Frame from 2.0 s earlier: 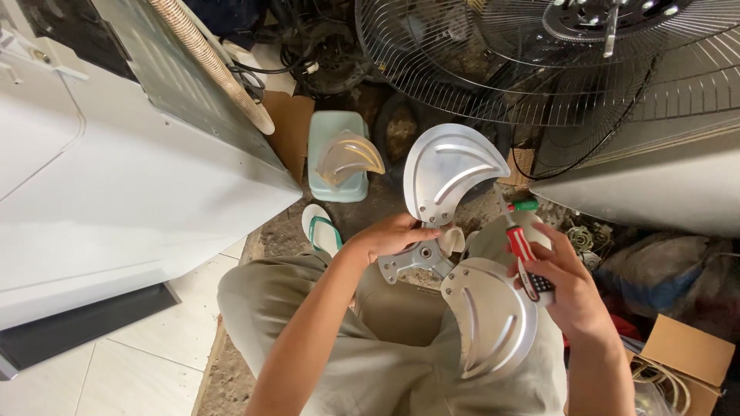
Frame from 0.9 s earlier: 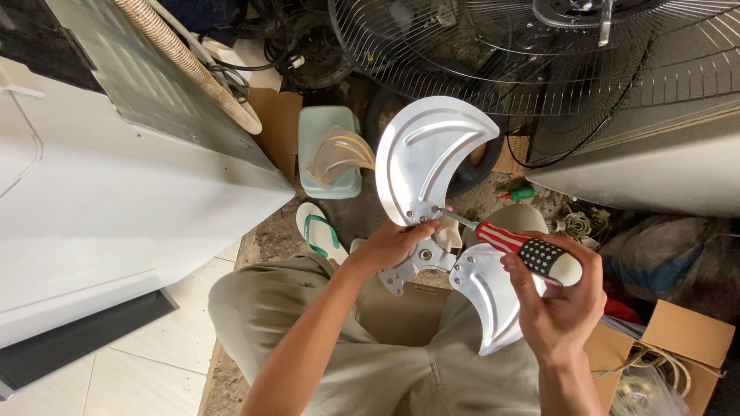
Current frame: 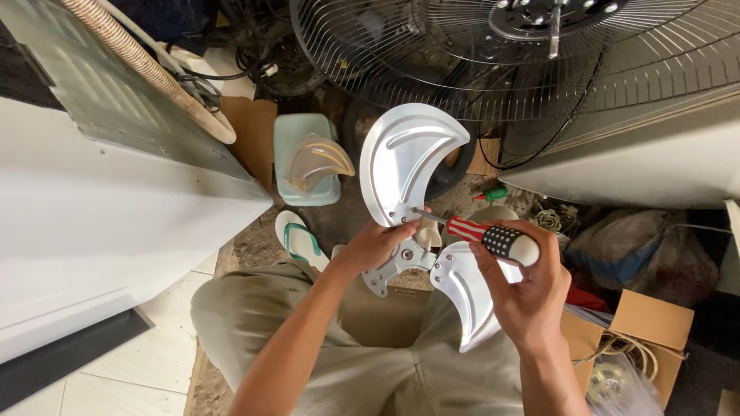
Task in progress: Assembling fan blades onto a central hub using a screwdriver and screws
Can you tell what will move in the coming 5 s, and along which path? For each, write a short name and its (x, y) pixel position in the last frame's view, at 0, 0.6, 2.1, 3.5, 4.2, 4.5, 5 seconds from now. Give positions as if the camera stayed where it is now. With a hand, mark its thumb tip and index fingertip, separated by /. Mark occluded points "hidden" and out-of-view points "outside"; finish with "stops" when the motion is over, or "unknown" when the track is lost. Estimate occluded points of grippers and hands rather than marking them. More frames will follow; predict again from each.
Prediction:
metal fan hub with two blades: (412, 252) (438, 264) (433, 264) (426, 260) stops
screwdriver with American flag handle: (476, 232) (510, 240) (504, 226) (501, 214) stops
left hand: (414, 224)/(430, 214) (449, 242)/(458, 242) (446, 240)/(431, 246) (439, 236)/(452, 234) (438, 233)/(451, 234) (436, 232)/(450, 231) (431, 232)/(447, 230)
right hand: (477, 248)/(508, 223) (519, 263)/(535, 228) (520, 234)/(563, 192) (516, 209)/(536, 180) (517, 224)/(551, 206) (532, 222)/(547, 192) (540, 217)/(554, 193)

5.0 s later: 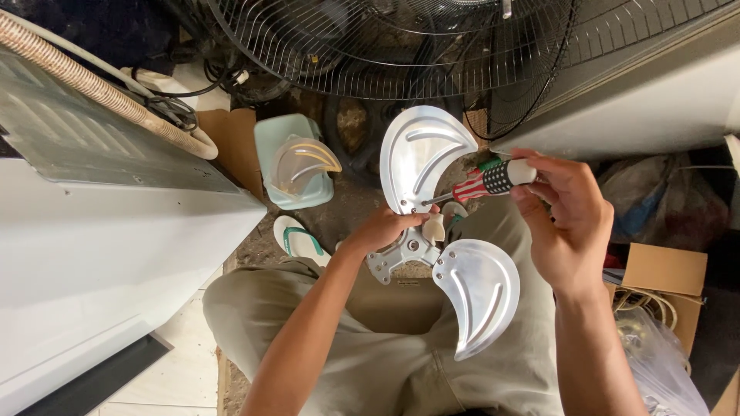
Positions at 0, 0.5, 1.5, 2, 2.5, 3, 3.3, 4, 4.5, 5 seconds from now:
screwdriver with American flag handle: (478, 187) (472, 188) (472, 182) (472, 175) (471, 180) (466, 182) (466, 178) (466, 182) (481, 183) (484, 191)
left hand: (421, 218)/(437, 214) (422, 217)/(440, 212) (424, 212)/(433, 210) (426, 209)/(434, 209) (426, 213)/(436, 211) (426, 211)/(436, 210) (424, 209)/(433, 207) (426, 210)/(435, 208) (423, 208)/(433, 203) (417, 203)/(427, 193)
right hand: (518, 189)/(528, 162) (508, 191)/(522, 168) (497, 183)/(520, 155) (501, 174)/(524, 149) (504, 182)/(528, 155) (489, 185)/(509, 157) (505, 177)/(521, 148) (476, 180)/(511, 152) (502, 184)/(517, 153) (518, 187)/(543, 165)

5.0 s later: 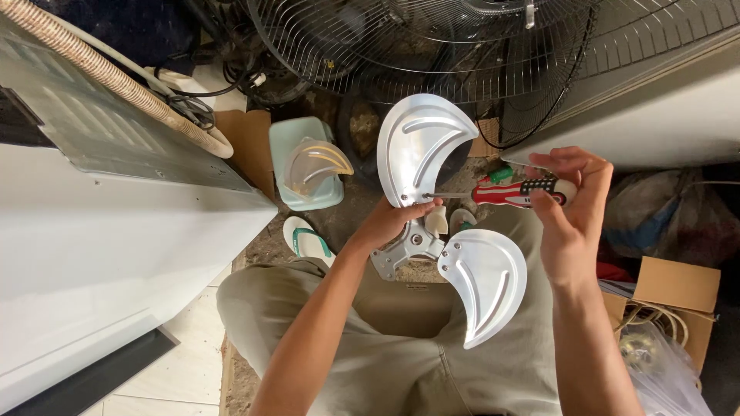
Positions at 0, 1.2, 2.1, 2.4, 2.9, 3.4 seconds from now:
metal fan hub with two blades: (420, 238) (416, 237) (420, 243) (420, 245) (416, 243) (413, 251)
screwdriver with American flag handle: (501, 194) (500, 210) (442, 196) (440, 196) (454, 186) (540, 193)
left hand: (431, 205)/(440, 196) (430, 204)/(435, 186) (437, 222)/(432, 210) (443, 221)/(437, 207) (433, 211)/(433, 194) (409, 206)/(426, 204)
right hand: (535, 191)/(561, 169) (514, 229)/(513, 200) (431, 211)/(445, 209) (434, 210)/(445, 207) (447, 208)/(453, 198) (516, 218)/(513, 209)

